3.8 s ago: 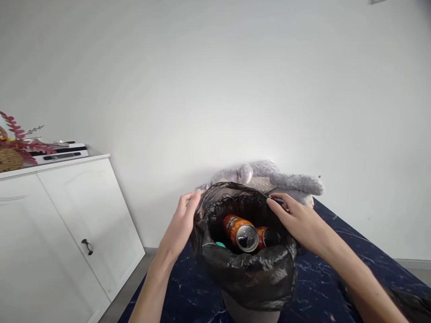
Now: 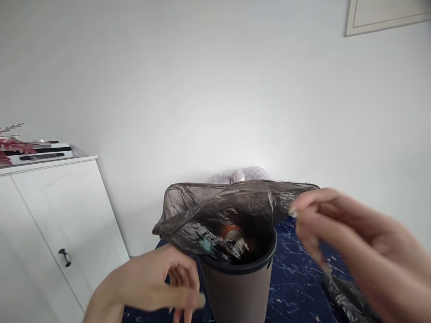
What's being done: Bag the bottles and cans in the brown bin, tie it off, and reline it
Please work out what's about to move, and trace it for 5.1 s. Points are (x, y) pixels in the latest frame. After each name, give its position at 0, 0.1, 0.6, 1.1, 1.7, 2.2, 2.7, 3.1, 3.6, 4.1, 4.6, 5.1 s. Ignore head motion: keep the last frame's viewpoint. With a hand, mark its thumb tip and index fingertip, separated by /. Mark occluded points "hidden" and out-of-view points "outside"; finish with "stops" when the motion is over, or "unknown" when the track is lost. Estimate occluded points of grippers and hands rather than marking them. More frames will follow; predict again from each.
black plastic bin liner: (232, 218) (232, 218) (235, 218) (233, 221) (234, 223) (236, 238) (222, 245) (225, 243) (221, 249) (226, 254) (237, 235) (231, 244)
left hand: (205, 316)/(196, 322) (203, 278)/(197, 289) (197, 217)/(202, 209) (194, 205)/(196, 194) (175, 199)/(190, 191) (176, 204)/(193, 216) (174, 207)/(179, 233) (201, 217)/(188, 217) (215, 226)/(205, 238) (209, 249)/(207, 222) (242, 254)/(243, 225) (221, 223)/(227, 237)
right hand: (297, 214)/(291, 209) (270, 227)/(261, 213) (275, 229)/(271, 215) (264, 197)/(260, 190) (290, 182)/(285, 190) (282, 196)/(261, 205) (246, 226)/(238, 243) (247, 226)/(244, 244) (237, 266)/(224, 285) (234, 282)/(220, 304) (238, 230)/(217, 238) (249, 214)/(242, 245)

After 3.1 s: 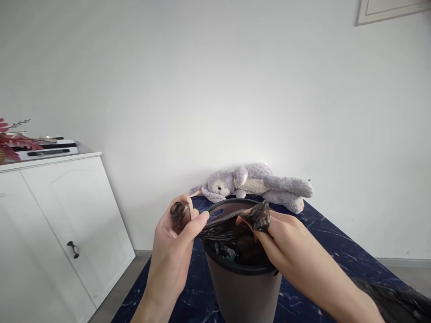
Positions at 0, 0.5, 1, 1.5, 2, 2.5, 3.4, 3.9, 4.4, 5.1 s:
black plastic bin liner: (229, 236) (226, 241) (231, 246) (241, 228) (236, 236) (232, 239) (243, 244) (221, 246) (226, 241) (240, 243)
left hand: (206, 210)/(192, 210) (220, 219)/(209, 231) (215, 240)/(212, 214) (247, 246)/(248, 219) (225, 216)/(231, 230) (193, 197)/(202, 216) (232, 227)/(231, 250) (245, 243)/(241, 249) (222, 220)/(215, 227) (227, 221)/(234, 252)
right hand: (251, 220)/(248, 238) (242, 258)/(229, 275) (238, 273)/(225, 294) (243, 223)/(222, 230) (254, 207)/(247, 238) (262, 221)/(246, 206) (269, 196)/(261, 225) (239, 249)/(220, 254) (239, 239)/(248, 263) (260, 199)/(257, 222)

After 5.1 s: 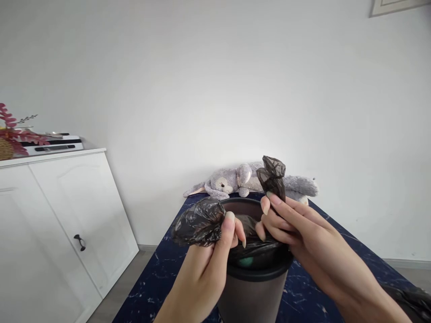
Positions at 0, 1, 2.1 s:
black plastic bin liner: (248, 238) (238, 247) hidden
left hand: (235, 215)/(241, 247) (239, 254)/(253, 254) (260, 278)/(223, 197)
right hand: (269, 194)/(264, 217) (235, 280)/(219, 234) unknown

